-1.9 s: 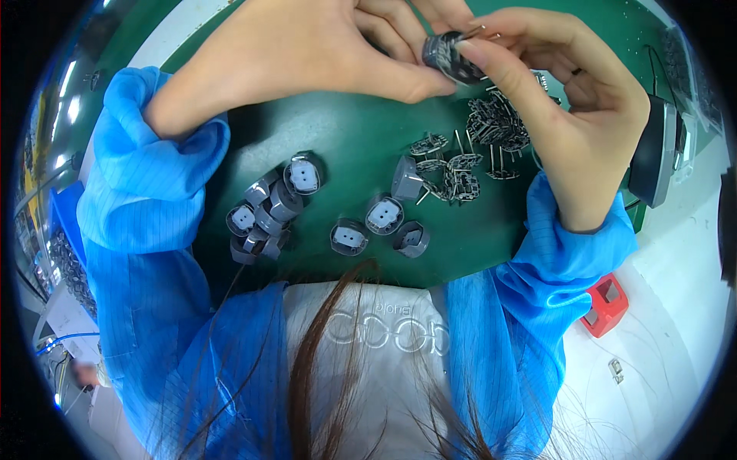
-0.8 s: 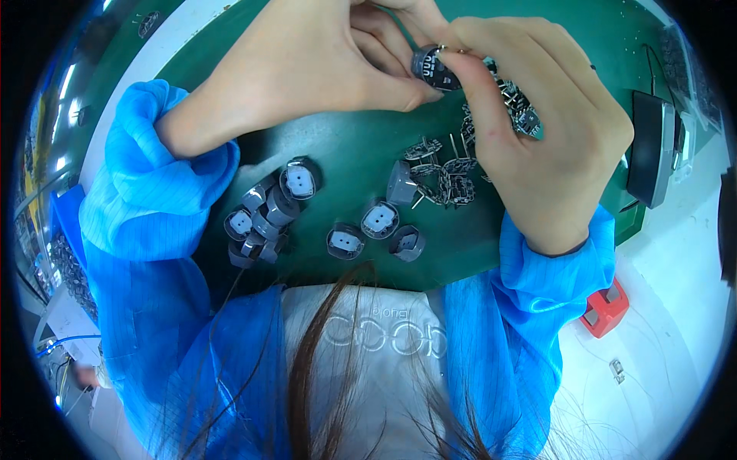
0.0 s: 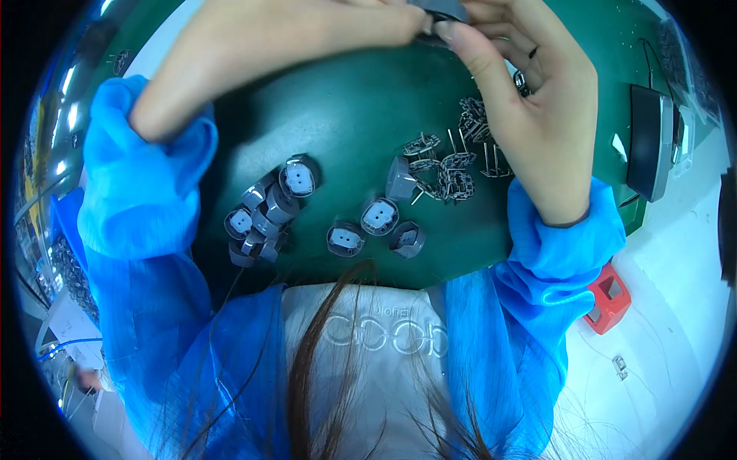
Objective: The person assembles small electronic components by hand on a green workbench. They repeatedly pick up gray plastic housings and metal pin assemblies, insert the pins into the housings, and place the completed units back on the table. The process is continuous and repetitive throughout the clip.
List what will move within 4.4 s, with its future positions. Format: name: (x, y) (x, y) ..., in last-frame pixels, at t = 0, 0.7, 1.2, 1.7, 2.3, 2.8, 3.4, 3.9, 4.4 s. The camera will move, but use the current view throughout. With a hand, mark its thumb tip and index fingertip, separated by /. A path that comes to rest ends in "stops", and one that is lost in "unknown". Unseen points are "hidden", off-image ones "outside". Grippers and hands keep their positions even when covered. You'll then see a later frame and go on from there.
gray plastic housing: (398, 179) (385, 187) (406, 41) (399, 48) (414, 29) (408, 49) (408, 35) (382, 17) (367, 14)
round circuit board with metal pins: hidden hidden (468, 33) (439, 47) (462, 48) (465, 50) (460, 44) (453, 16) (460, 32)
left hand: (382, 23)/outside (375, 197)/(384, 151) (357, 64)/(374, 42) (391, 89)/(404, 40) (392, 74)/(415, 16) (408, 107)/(426, 31) (415, 91)/(418, 27) (407, 63)/(416, 51) (395, 57)/(396, 45)
right hand: (412, 41)/outside (456, 95)/(440, 74) (495, 35)/(485, 1) (465, 50)/(445, 15) (470, 40)/(464, 2) (456, 40)/outside (478, 51)/outside (485, 44)/(478, 7) (467, 66)/(469, 10)

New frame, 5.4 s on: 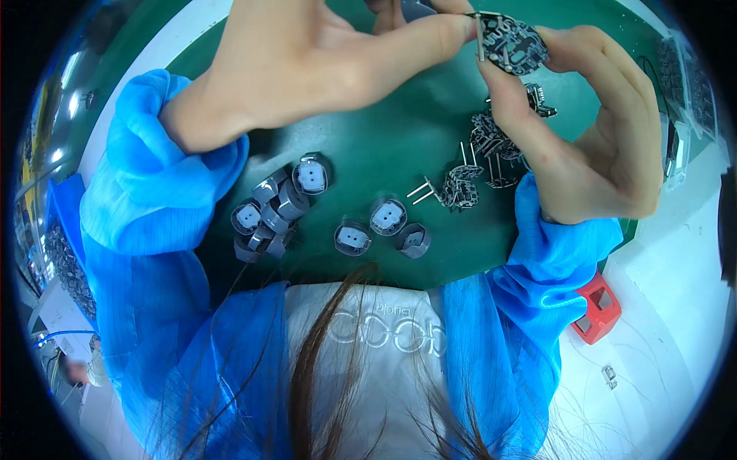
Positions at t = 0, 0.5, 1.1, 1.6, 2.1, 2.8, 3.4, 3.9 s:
gray plastic housing: (417, 9) (400, 38) (447, 66) (442, 49) (445, 77) (451, 80) (468, 39) hidden
round circuit board with metal pins: (518, 49) (535, 65) (507, 69) (470, 78) (457, 80) (457, 84) (473, 57) hidden
round circuit board with metal pins: (492, 34) (445, 67) (451, 117) stops
left hand: (447, 40)/(443, 23) (410, 72)/(413, 59) (433, 104)/(466, 44) (421, 98)/(467, 52) (426, 103)/(440, 62) (424, 97)/(443, 65) (458, 49)/outside outside
right hand: (493, 72)/(542, 21) (505, 73)/(531, 53) (517, 61)/(524, 22) (496, 71)/(505, 40) (481, 74)/(490, 50) (465, 67)/(469, 47) (474, 59)/(482, 10) (468, 117)/(462, 89)

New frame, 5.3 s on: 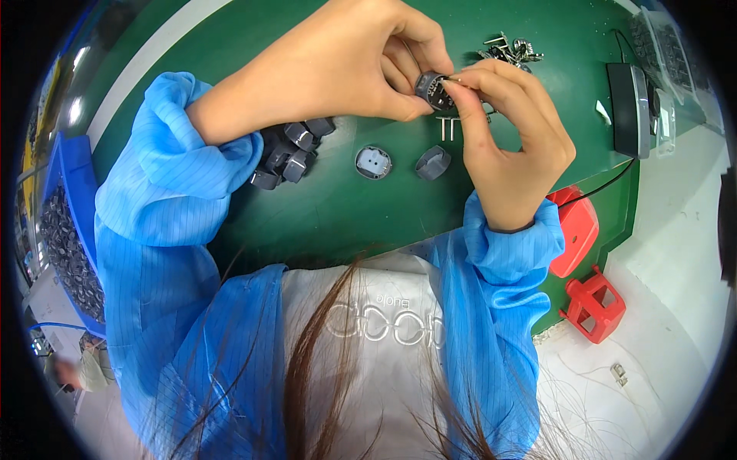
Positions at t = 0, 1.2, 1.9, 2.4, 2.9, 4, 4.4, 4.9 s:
gray plastic housing: (433, 163) (433, 163) (413, 93) (421, 75) (426, 82) (439, 79) (445, 88) (449, 78)
round circuit board with metal pins: (448, 122) (448, 122) (497, 76) (469, 61) (440, 78) (449, 80) (460, 88) (462, 80)
left hand: (417, 104)/(436, 79) outside (406, 123)/(412, 97) (431, 73)/(434, 58) (419, 102)/(438, 68) (421, 93)/(441, 55) (433, 104)/(445, 67) (430, 96)/(441, 58)
right hand: (452, 83)/(466, 76) (472, 111)/(481, 84) (487, 83)/(505, 74) (471, 77)/(480, 57) (436, 89)/(452, 78) (462, 85)/(458, 51) (475, 90)/(479, 60) (473, 72)/(476, 52)

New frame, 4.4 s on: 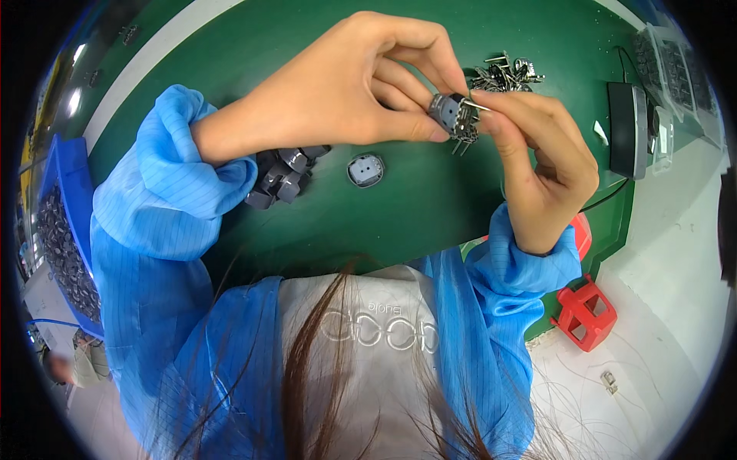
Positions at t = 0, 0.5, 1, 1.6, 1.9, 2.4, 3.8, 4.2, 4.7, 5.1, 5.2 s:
gray plastic housing: (447, 113) (451, 103) (444, 106) (444, 91) (446, 98) (434, 99) hidden hidden hidden hidden hidden
gray plastic housing: (333, 123) (333, 123) (333, 123) (333, 123) (333, 123) (333, 123) (333, 123) (349, 107) (383, 87) (410, 100) (409, 105)
round circuit board with metal pins: (463, 116) (465, 108) (455, 112) (452, 89) (473, 102) (442, 100) hidden hidden hidden hidden hidden
round circuit board with metal pins: hidden hidden hidden hidden hidden hidden (429, 94) (434, 92) (437, 99) (420, 105) (418, 108)
left hand: (435, 132)/(449, 93) (432, 122)/(445, 83) (424, 127)/(439, 92) (434, 115)/(455, 75) (426, 120)/(443, 77) (418, 122)/(436, 81) outside (342, 121)/(357, 99) (364, 92)/(396, 64) (384, 112)/(407, 87) (387, 117)/(408, 89)
right hand: (478, 118)/(484, 90) (476, 100)/(482, 83) (469, 97)/(469, 82) (469, 90)/(473, 67) (482, 91)/(485, 77) (462, 91)/(465, 77) (428, 109)/(436, 95) (432, 105)/(443, 96) (447, 98)/(448, 81) (430, 93)/(435, 79) (432, 92)/(442, 83)

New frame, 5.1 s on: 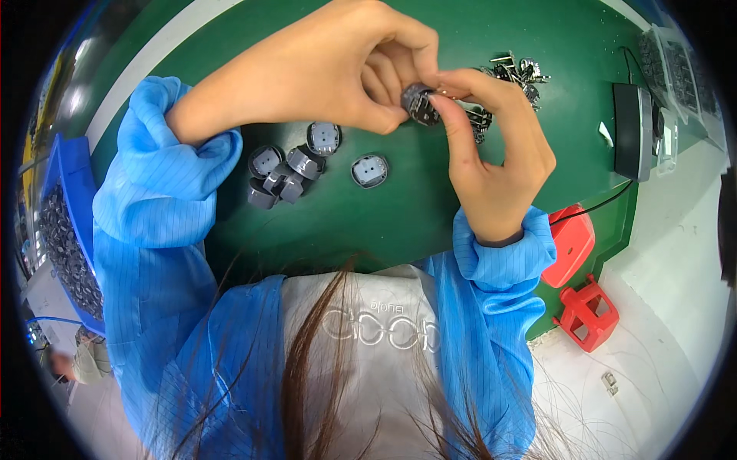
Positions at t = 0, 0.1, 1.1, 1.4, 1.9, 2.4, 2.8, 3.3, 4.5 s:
gray plastic housing: (417, 102) (417, 107) (428, 105) (424, 106) (440, 106) (437, 93) (443, 79) (440, 78) hidden
round circuit board with metal pins: (427, 108) (426, 111) (437, 108) (433, 109) (447, 108) (441, 96) (451, 94) (441, 93) hidden
left hand: (391, 114)/(414, 88) (393, 119)/(415, 91) (404, 124)/(418, 91) (403, 126)/(418, 92) (417, 126)/(430, 88) (403, 102)/(426, 76) (420, 94)/(449, 54) (415, 92)/(444, 64) (348, 185)/(399, 155)
right hand: (438, 95)/(444, 82) (440, 95)/(450, 86) (450, 97)/(463, 90) (446, 96)/(461, 89) (461, 93)/(477, 86) (443, 82)/(462, 51) (449, 91)/(449, 61) (441, 96)/(456, 64) (468, 117)/(479, 96)

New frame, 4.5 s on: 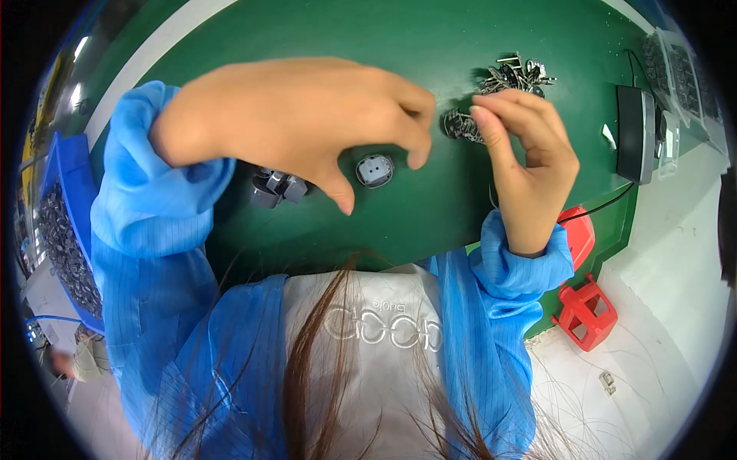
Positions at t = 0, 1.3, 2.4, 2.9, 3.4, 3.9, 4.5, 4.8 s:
gray plastic housing: (374, 169) (374, 169) (432, 106) (458, 95) (451, 87) (449, 70) hidden hidden
gray plastic housing: hidden hidden hidden hidden hidden hidden (289, 77) (352, 69)
round circuit board with metal pins: hidden (437, 122) (441, 109) (468, 105) (452, 101) (459, 76) hidden hidden
round circuit board with metal pins: hidden hidden hidden hidden hidden (458, 119) (454, 98) (451, 89)
left hand: (354, 185)/(406, 154) (374, 125)/(430, 78) (408, 117)/(428, 93) (410, 111)/(463, 83) (406, 95)/(461, 82) (419, 59)/(439, 36) (279, 1)/outside (368, 86)/(359, 49)
right hand: (475, 117)/(487, 96) (448, 113)/(454, 99) (452, 102)/(457, 80) (466, 96)/(476, 58) (457, 108)/(471, 67) (464, 95)/(479, 75) (474, 92)/(481, 85) (472, 91)/(480, 75)

